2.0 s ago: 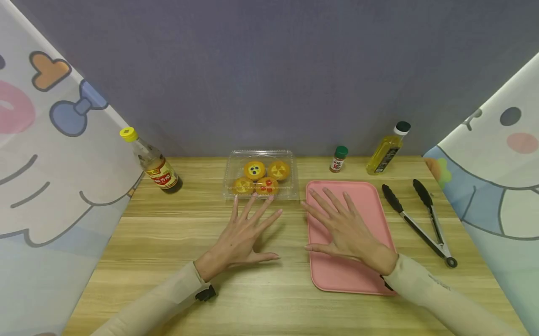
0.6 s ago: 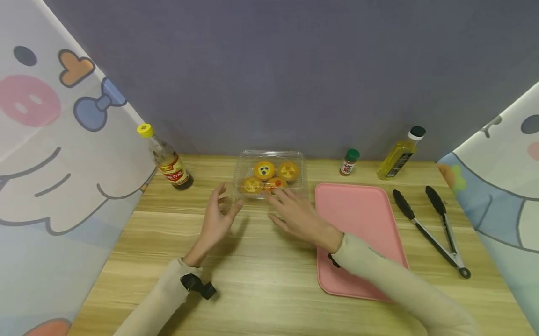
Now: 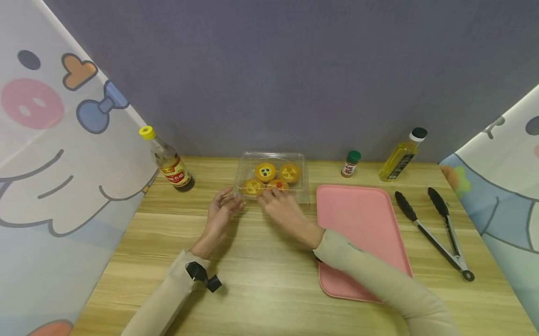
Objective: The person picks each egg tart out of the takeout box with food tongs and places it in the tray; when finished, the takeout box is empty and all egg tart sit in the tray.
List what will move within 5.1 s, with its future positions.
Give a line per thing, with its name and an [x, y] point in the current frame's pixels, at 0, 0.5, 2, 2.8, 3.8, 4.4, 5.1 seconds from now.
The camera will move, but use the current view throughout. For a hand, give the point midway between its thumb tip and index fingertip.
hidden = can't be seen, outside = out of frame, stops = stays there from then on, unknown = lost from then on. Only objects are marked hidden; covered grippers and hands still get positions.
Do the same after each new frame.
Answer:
clear plastic takeout box: [272, 177] [272, 178] [272, 203] stops
egg tart with blueberries: [266, 173] [266, 173] [265, 195] stops
egg tart with yellow fruit: [253, 189] [253, 189] [253, 213] stops
left hand: [231, 195] [232, 195] [228, 227] [228, 226] [228, 223] [227, 208] [231, 192]
right hand: [263, 201] [263, 200] [261, 232] [262, 231] [262, 223] [293, 207] [310, 186]

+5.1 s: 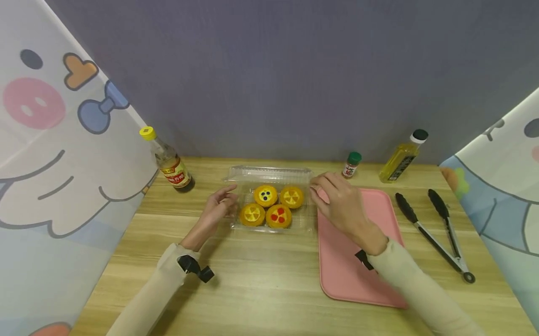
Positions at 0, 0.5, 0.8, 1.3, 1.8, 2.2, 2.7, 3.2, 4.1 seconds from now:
clear plastic takeout box: [271, 202] [271, 203] [270, 210] [268, 220] stops
egg tart with blueberries: [265, 196] [265, 199] [264, 206] [261, 216] stops
egg tart with yellow fruit: [252, 216] [252, 220] [250, 228] [246, 239] stops
left hand: [231, 193] [232, 197] [229, 206] [226, 217] [227, 217] [229, 219] [229, 219] [228, 216] [231, 208]
right hand: [312, 187] [317, 179] [314, 181] [308, 193] [311, 195] [311, 196] [310, 197] [313, 200] [376, 213]

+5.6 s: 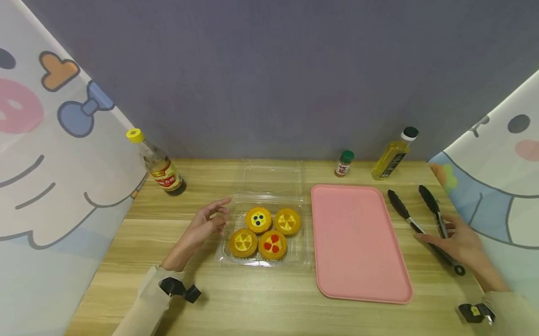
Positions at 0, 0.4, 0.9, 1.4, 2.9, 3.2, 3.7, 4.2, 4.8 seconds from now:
black and steel food tongs: [430, 229] [428, 227] [425, 225] [419, 219] [334, 206] [320, 205] [301, 196] [292, 192] [283, 193]
right hand: [444, 227] [438, 223] [435, 222] [426, 214] [329, 209] [316, 208] [298, 202] [292, 199] [282, 198]

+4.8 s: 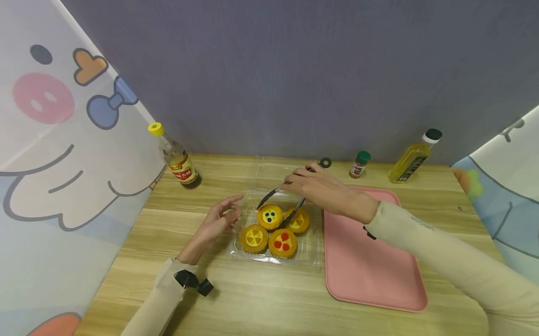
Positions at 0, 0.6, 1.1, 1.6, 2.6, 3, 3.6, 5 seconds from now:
black and steel food tongs: [294, 191] [291, 192] [293, 195] [296, 195] [344, 185] [368, 182] [381, 183] [381, 184]
egg tart with blueberries: [270, 217] [270, 218] [270, 218] [270, 217] [303, 202] [324, 196] [340, 195] [338, 196]
right hand: [293, 196] [289, 191] [290, 191] [294, 193] [343, 186] [370, 185] [384, 186] [381, 188]

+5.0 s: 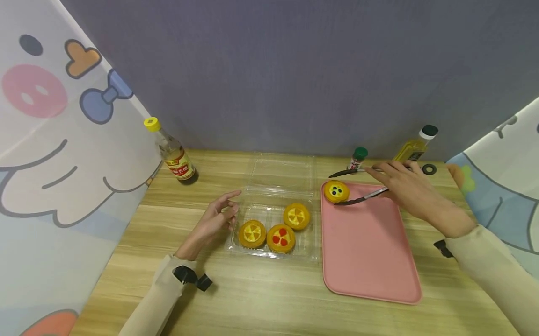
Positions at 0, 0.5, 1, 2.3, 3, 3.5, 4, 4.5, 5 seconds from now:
black and steel food tongs: [378, 180] [377, 182] [351, 189] [292, 210] [283, 209] [281, 211] [282, 212] [288, 211] [303, 207]
egg tart with yellow fruit: [252, 234] [252, 234] [252, 234] [252, 234] [252, 234] [250, 233] [250, 232] [254, 229] [263, 221]
right hand: [378, 184] [374, 186] [352, 193] [290, 218] [282, 216] [278, 217] [280, 219] [284, 219] [300, 215]

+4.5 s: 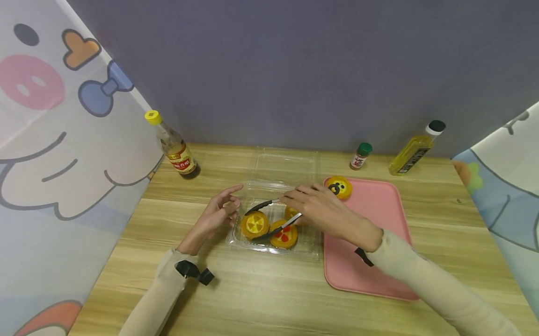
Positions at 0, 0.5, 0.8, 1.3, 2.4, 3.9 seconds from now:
black and steel food tongs: [291, 207] [305, 204] [321, 201] [354, 195] [422, 196] [426, 196]
egg tart with yellow fruit: [255, 225] [264, 217] [276, 210] [302, 197] [368, 191] [374, 192]
right hand: [286, 215] [303, 211] [320, 207] [351, 200] [420, 200] [424, 201]

